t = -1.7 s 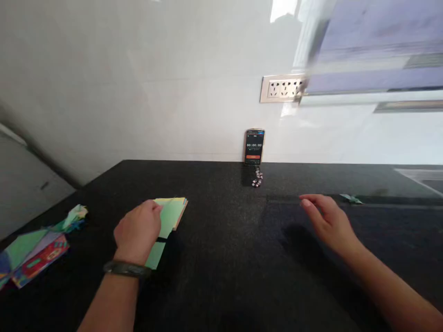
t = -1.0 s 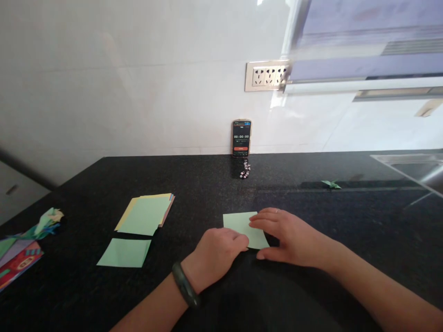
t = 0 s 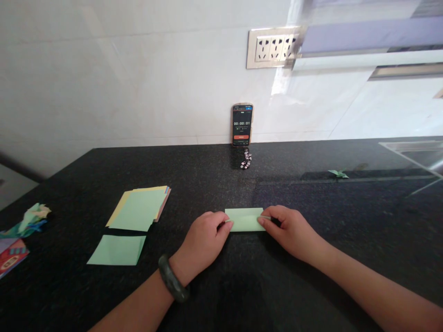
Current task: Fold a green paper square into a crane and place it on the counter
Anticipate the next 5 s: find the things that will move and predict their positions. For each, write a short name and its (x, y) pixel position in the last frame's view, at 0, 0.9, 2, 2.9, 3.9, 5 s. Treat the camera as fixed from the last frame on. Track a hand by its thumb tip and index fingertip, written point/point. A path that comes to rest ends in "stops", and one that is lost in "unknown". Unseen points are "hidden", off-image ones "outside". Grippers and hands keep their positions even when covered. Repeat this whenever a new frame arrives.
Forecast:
light green paper square: (245, 220) (249, 234) (251, 217) (249, 225) stops
left hand: (230, 223)/(229, 230) (254, 252)/(236, 206) (236, 221)/(239, 211) (241, 224)/(239, 220) stops
right hand: (262, 219)/(263, 226) (274, 231)/(272, 243) (263, 218)/(259, 224) (261, 218)/(263, 224) stops

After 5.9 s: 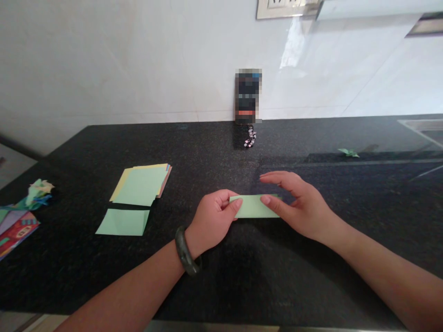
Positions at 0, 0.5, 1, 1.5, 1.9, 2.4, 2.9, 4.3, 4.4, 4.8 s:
light green paper square: (254, 207) (255, 215) (253, 214) (254, 188) (254, 190) (256, 183) (269, 210) (265, 202) (264, 200) (258, 190)
left hand: (244, 202)/(245, 205) (255, 213)/(252, 213) (248, 204)/(246, 208) (261, 189)/(253, 184) (259, 190)/(255, 190) (251, 187)/(251, 193) (261, 202)/(258, 214) (266, 202)/(265, 206) (263, 198)/(261, 207) (257, 191)/(257, 187)
right hand: (263, 198)/(260, 182) (258, 205)/(258, 214) (256, 205)/(255, 210) (256, 181)/(258, 188) (255, 181)/(257, 187) (260, 176)/(261, 181) (254, 202)/(262, 200) (261, 180)/(268, 185) (260, 181)/(262, 184) (259, 190)/(262, 190)

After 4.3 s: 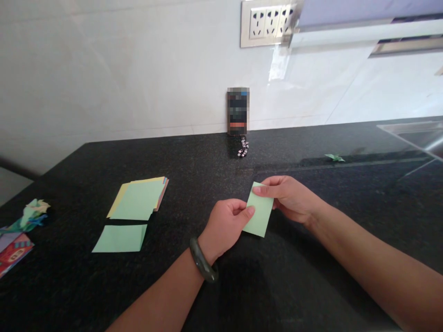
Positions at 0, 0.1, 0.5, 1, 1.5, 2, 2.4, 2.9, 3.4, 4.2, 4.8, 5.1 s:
light green paper square: (258, 209) (257, 208) (251, 199) (256, 203) (247, 193) (245, 189) (246, 190) (245, 193) (249, 204) stops
left hand: (259, 209)/(259, 214) (255, 206)/(255, 214) (249, 200)/(250, 196) (241, 192)/(255, 203) (247, 200)/(250, 195) (248, 201)/(248, 202) (246, 197)/(248, 200) (247, 202)/(246, 202) (245, 200)/(247, 202) (246, 199)/(249, 200) (245, 199)/(249, 203) (241, 196)/(245, 201)
right hand: (252, 189)/(260, 193) (252, 190)/(255, 193) (251, 198)/(255, 198) (261, 193)/(255, 196) (256, 188)/(255, 197) (252, 196)/(260, 205) (252, 200)/(260, 205) (248, 199)/(256, 205) (250, 197)/(250, 200) (250, 196)/(251, 200) (250, 199)/(252, 201) (253, 191)/(255, 196)

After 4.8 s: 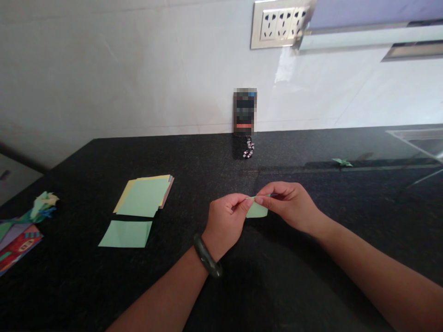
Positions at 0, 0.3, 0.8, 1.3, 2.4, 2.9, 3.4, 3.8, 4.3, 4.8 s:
light green paper square: (256, 207) (254, 206) (261, 209) (257, 213) (260, 213) (258, 204) (258, 205) (252, 204) (257, 190) (258, 191)
left hand: (252, 200)/(255, 204) (247, 197)/(251, 202) (253, 203)/(256, 205) (252, 200)/(254, 206) (253, 201)/(254, 210) (249, 197)/(252, 205) (258, 206)/(259, 206) (244, 194)/(252, 200) (255, 202)/(247, 182) (256, 202)/(249, 185)
right hand: (256, 201)/(258, 203) (260, 193)/(262, 198) (258, 193)/(260, 200) (254, 195)/(267, 209) (253, 198)/(257, 205) (259, 185)/(262, 198) (259, 188)/(260, 183) (266, 211)/(249, 200) (265, 191)/(257, 184) (264, 191)/(257, 184)

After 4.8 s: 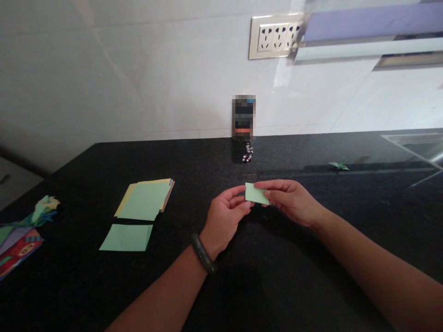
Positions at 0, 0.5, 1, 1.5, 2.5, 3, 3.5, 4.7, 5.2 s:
light green paper square: (257, 194) (250, 194) (254, 203) (257, 212) (256, 218) (259, 214) (260, 208) stops
left hand: (255, 204)/(248, 188) (245, 198)/(244, 191) (248, 201)/(251, 201) (256, 209)/(256, 210) (252, 207)/(253, 210) (255, 206)/(253, 210) (248, 194)/(253, 210) (253, 205)/(254, 213) (255, 205)/(254, 213)
right hand: (263, 193)/(256, 187) (261, 197)/(252, 191) (256, 199)/(258, 206) (258, 198)/(257, 198) (265, 204)/(259, 207) (267, 188)/(256, 185) (258, 198)/(261, 206) (260, 194)/(265, 207) (258, 198)/(263, 206)

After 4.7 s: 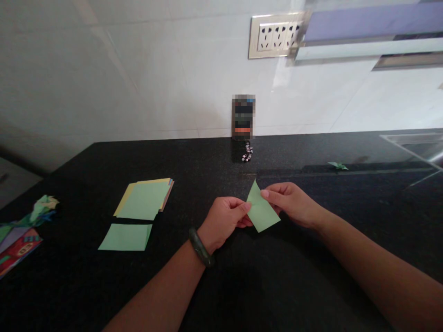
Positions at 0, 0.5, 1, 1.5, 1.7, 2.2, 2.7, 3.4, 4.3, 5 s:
light green paper square: (261, 208) (260, 208) (258, 211) (265, 219) (266, 222) (267, 228) (266, 215) (247, 198) (255, 212) (251, 212)
left hand: (252, 204)/(253, 213) (254, 205)/(254, 213) (257, 206)/(254, 213) (261, 213)/(259, 219) (262, 215)/(261, 223) (266, 218)/(263, 227) (260, 213)/(266, 217) (246, 194)/(246, 201) (250, 203)/(250, 204) (247, 199)/(249, 205)
right hand: (260, 193)/(264, 207) (257, 198)/(262, 205) (255, 207)/(254, 205) (253, 208)/(256, 207) (254, 204)/(260, 205) (272, 172)/(268, 186) (258, 191)/(261, 202) (267, 201)/(254, 197) (263, 201)/(256, 201) (266, 209)/(251, 210)

